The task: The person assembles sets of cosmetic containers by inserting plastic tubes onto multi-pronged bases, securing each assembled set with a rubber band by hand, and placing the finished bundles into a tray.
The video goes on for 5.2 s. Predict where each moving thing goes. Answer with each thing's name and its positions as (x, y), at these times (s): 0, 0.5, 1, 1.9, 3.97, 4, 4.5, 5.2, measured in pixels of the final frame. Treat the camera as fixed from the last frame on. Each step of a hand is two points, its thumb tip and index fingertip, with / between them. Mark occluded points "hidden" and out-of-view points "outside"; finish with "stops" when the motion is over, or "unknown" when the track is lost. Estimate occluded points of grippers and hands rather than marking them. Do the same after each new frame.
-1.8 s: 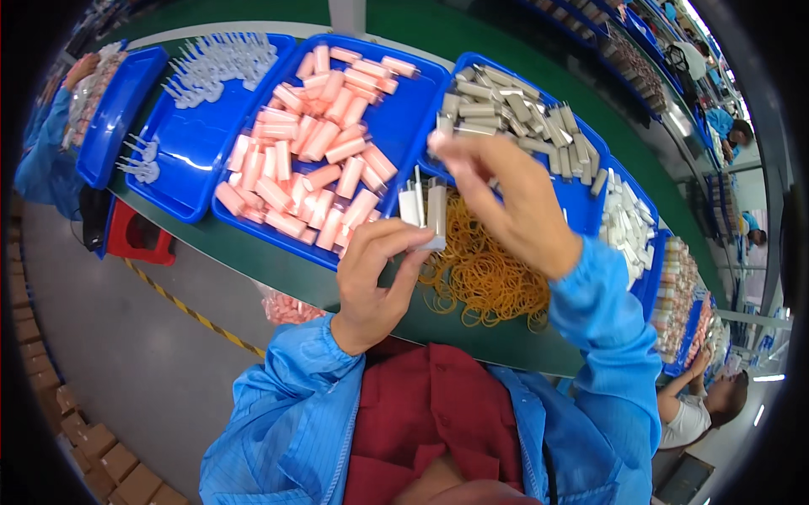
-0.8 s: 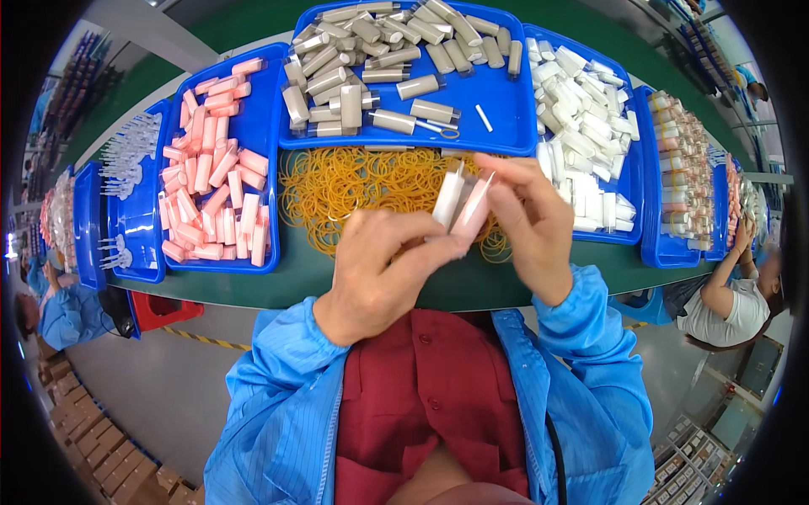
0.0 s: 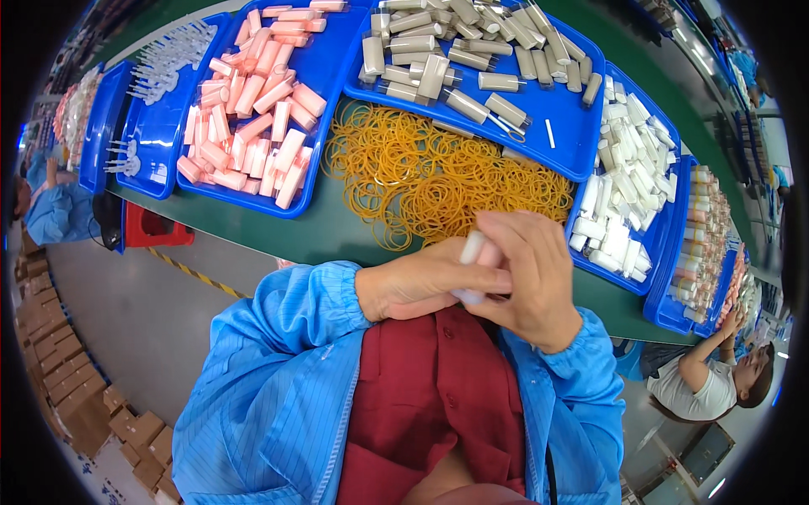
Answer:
pronged base with white and grey tubes: (473, 265) (331, 189) (471, 159) (498, 203) (698, 327) (698, 317) hidden hidden
pink tube: (489, 258) (348, 182) (491, 160) (519, 204) hidden hidden hidden hidden
yellow rubber band: hidden hidden (543, 184) (563, 156) hidden hidden hidden hidden
left hand: (513, 275)/(523, 261) (394, 186)/(369, 162) (511, 198)/(497, 184) (527, 247)/(537, 191) (449, 168)/(464, 134) (448, 167)/(462, 131) (306, 129)/(302, 94) (201, 63)/(206, 50)
right hand: (472, 285)/(484, 215) (442, 147)/(442, 137) (614, 228)/(549, 191) (570, 169)/(596, 119) (698, 315)/(713, 314) (696, 298)/(711, 295) (610, 98)/(601, 81) (652, 115)/(650, 101)

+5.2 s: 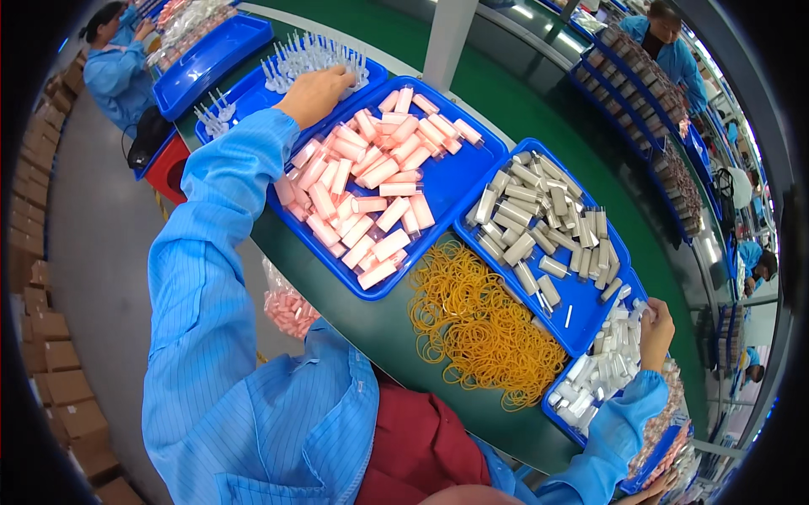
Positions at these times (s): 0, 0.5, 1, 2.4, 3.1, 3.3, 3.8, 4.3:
clear three-pronged base: (346, 81) (429, 184) (522, 382) (494, 333) (519, 395) (515, 394) (506, 390) (483, 360)
white tube: (642, 309) (635, 326) (585, 350) (515, 318) (537, 375) (533, 373) (523, 366) (507, 327)
grey tube: (549, 290) (549, 290) (549, 290) (556, 284) (571, 355) (568, 355) (551, 355) (508, 353)
left hand: (339, 92)/(350, 84) (436, 197)/(442, 172) (508, 389)/(529, 379) (487, 342)/(500, 331) (503, 396)/(528, 399) (500, 395)/(524, 397) (492, 391)/(514, 391) (470, 354)/(488, 340)
right hand: (646, 314)/(649, 303) (630, 334)/(642, 315) (600, 357)/(599, 333) (562, 305)/(569, 292) (604, 326)/(571, 344) (593, 325)/(565, 346) (581, 325)/(553, 346) (552, 319)/(522, 327)

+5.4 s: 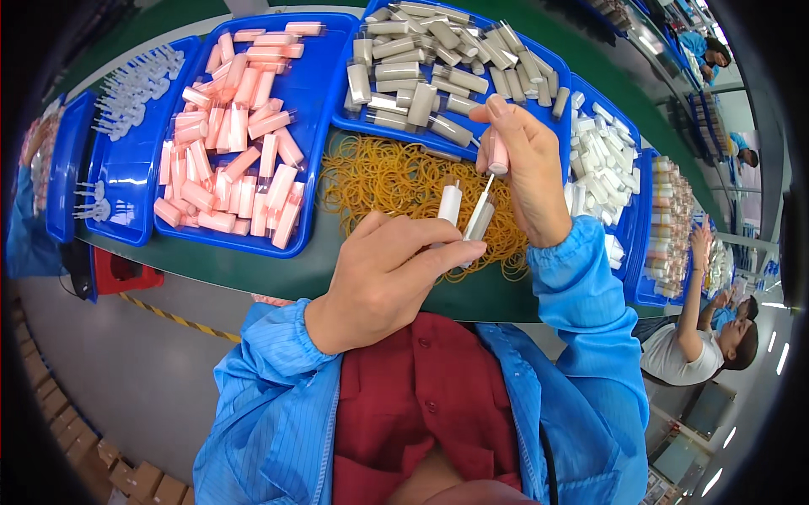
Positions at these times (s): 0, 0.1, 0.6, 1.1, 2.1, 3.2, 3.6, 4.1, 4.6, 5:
clear three-pronged base: (460, 254) (469, 256) (479, 242) (477, 292) (436, 199) (534, 280) (501, 228) (533, 224) (454, 236) (649, 228)
white tube: (449, 206) (456, 206) (473, 205) (475, 250) (425, 190) (539, 279) (510, 224) (542, 225) (460, 237) (655, 242)
grey tube: (479, 222) (484, 221) hidden hidden (431, 169) hidden hidden (545, 204) hidden hidden
pink tube: (498, 151) (499, 162) (491, 219) (493, 254) (447, 189) (506, 210) (528, 218) hidden hidden hidden
yellow rubber band: hidden hidden hidden hidden (493, 201) (543, 189) (496, 225) (570, 232) (624, 238) (655, 242)
left hand: (435, 267)/(473, 247) (448, 264)/(482, 245) (473, 256)/(460, 188) (505, 276)/(507, 254) (482, 203)/(464, 196) (555, 285)/(574, 227) (541, 250)/(546, 197) (548, 219)/(551, 117) (462, 160)/(490, 161) (450, 145)/(455, 130)
right hand: (492, 103)/(468, 117) (499, 114)/(472, 123) (491, 180)/(486, 169) (467, 288)/(480, 218) (506, 205)/(503, 183) (571, 156)/(568, 116) (514, 276)/(520, 238) (554, 223)/(554, 158) (455, 257)/(458, 219) (646, 259)/(664, 250)

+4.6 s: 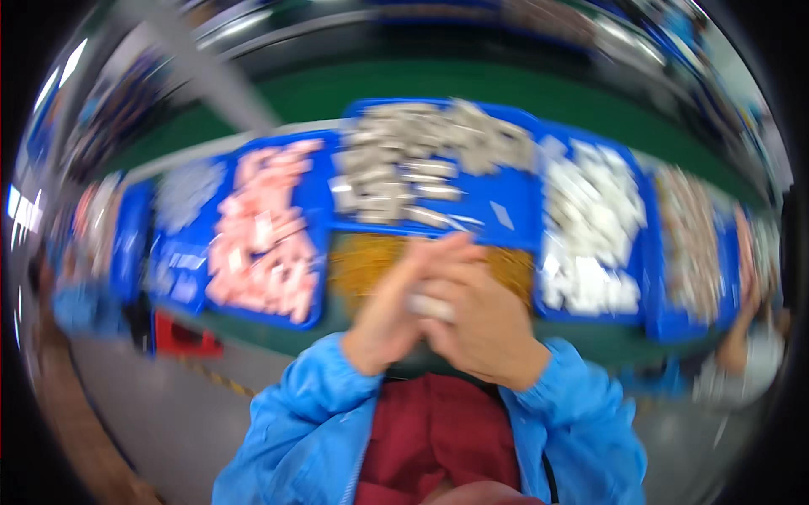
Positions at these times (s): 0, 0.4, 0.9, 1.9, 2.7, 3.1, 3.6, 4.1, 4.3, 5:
clear three-pronged base: (427, 307) (644, 260) (687, 315) hidden hidden hidden hidden hidden hidden hidden
white tube: (432, 307) (655, 273) (696, 312) hidden hidden hidden hidden hidden hidden hidden
yellow rubber band: (611, 280) (655, 273) hidden hidden hidden hidden hidden hidden hidden hidden
clear three-pronged base: hidden hidden hidden hidden (279, 231) (451, 305) (459, 315) (415, 288) (426, 300) (460, 340)
white tube: hidden hidden hidden (674, 243) (569, 234) (517, 232) (483, 292) (426, 263) (443, 273) (483, 317)
grey tube: hidden hidden (445, 193) (445, 193) (445, 193) (445, 193) (445, 193) (460, 195) (487, 214) (522, 274)
left hand: (420, 243)/(464, 237) (405, 234)/(425, 217) (414, 236)/(422, 225) (222, 231)/(222, 224) (287, 248)/(273, 227) (447, 317)/(438, 288) (456, 320)/(447, 299) (419, 298)/(414, 280) (425, 309)/(428, 290) (457, 346)/(471, 332)
right hand: (431, 324)/(425, 292) (648, 294)/(668, 277) (690, 316)/(705, 311) (675, 244)/(682, 223) (580, 230)/(579, 195) (535, 221)/(522, 197) (499, 279)/(494, 246) (475, 213)/(479, 194) (501, 228)/(491, 206) (531, 246)/(516, 258)

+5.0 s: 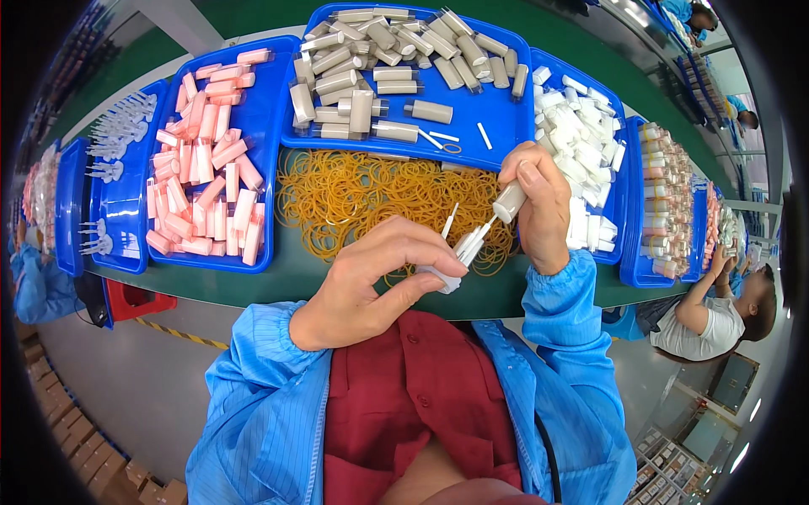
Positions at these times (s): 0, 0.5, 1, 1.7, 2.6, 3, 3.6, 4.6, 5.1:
clear three-pronged base: (441, 276) (427, 267) (292, 218) (323, 228) (450, 251) (455, 269) (354, 254) (399, 258) (435, 260)
white tube: (468, 249) (429, 222) (274, 191) (304, 196) (437, 199) (453, 241) (341, 246) (392, 253) (432, 258)
grey tube: (511, 199) (461, 242) (285, 183) (328, 193) hidden hidden (346, 223) hidden hidden
pink tube: hidden hidden (232, 62) (324, 78) (465, 215) (472, 246) (360, 242) (411, 254) (449, 264)
left hand: (436, 283)/(454, 267) (412, 287)/(426, 273) (300, 225)/(272, 214) (327, 238)/(317, 218) (433, 253)/(460, 234) (492, 267)/(485, 212) (404, 258)/(386, 249) (466, 250)/(451, 232) (465, 258)/(472, 226)
right hand: (520, 169)/(499, 181) (479, 206)/(467, 208) (230, 69)/(225, 59) (330, 88)/(313, 51) (471, 215)/(474, 174) (473, 257)/(484, 210) (403, 212)/(384, 178) (452, 318)/(439, 216) (580, 156)/(555, 117)

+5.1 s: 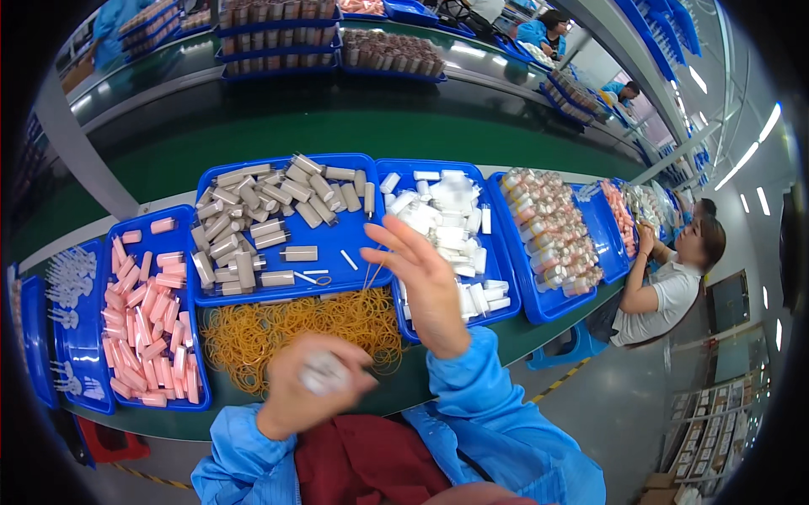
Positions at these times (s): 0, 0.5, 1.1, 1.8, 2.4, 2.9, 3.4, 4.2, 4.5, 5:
clear three-pronged base: (324, 376) (304, 362) (332, 355) (314, 361) (539, 284) (590, 312) (563, 294) hidden hidden hidden
white tube: (321, 375) (299, 360) (342, 358) (319, 361) (556, 285) (600, 313) (572, 287) hidden hidden hidden
grey tube: hidden (307, 346) (336, 344) (477, 317) (553, 295) (595, 320) hidden hidden hidden hidden
pink tube: (336, 376) (320, 359) hidden hidden hidden hidden hidden hidden hidden hidden
yellow rubber band: (372, 274) (344, 345) (326, 356) (475, 318) (554, 289) (597, 315) hidden hidden hidden hidden
white tube: hidden hidden hidden hidden hidden hidden hidden (505, 220) (503, 221) (440, 226)
left hand: (350, 368)/(343, 343) (343, 367)/(335, 322) (346, 349)/(308, 275) (303, 311)/(344, 307) (274, 312)/(290, 292) (249, 302)/(260, 280) (239, 315)/(249, 295) (155, 356)/(154, 343) (101, 369)/(96, 361) (76, 315)/(72, 308)
right hand: (423, 251)/(396, 225) (356, 396)/(359, 352) (343, 372)/(333, 314) (316, 375)/(311, 343) (571, 299)/(581, 279) (608, 318)/(619, 311) (575, 292)/(584, 281) (498, 229)/(506, 200) (489, 230)/(499, 196) (444, 235)/(451, 199)

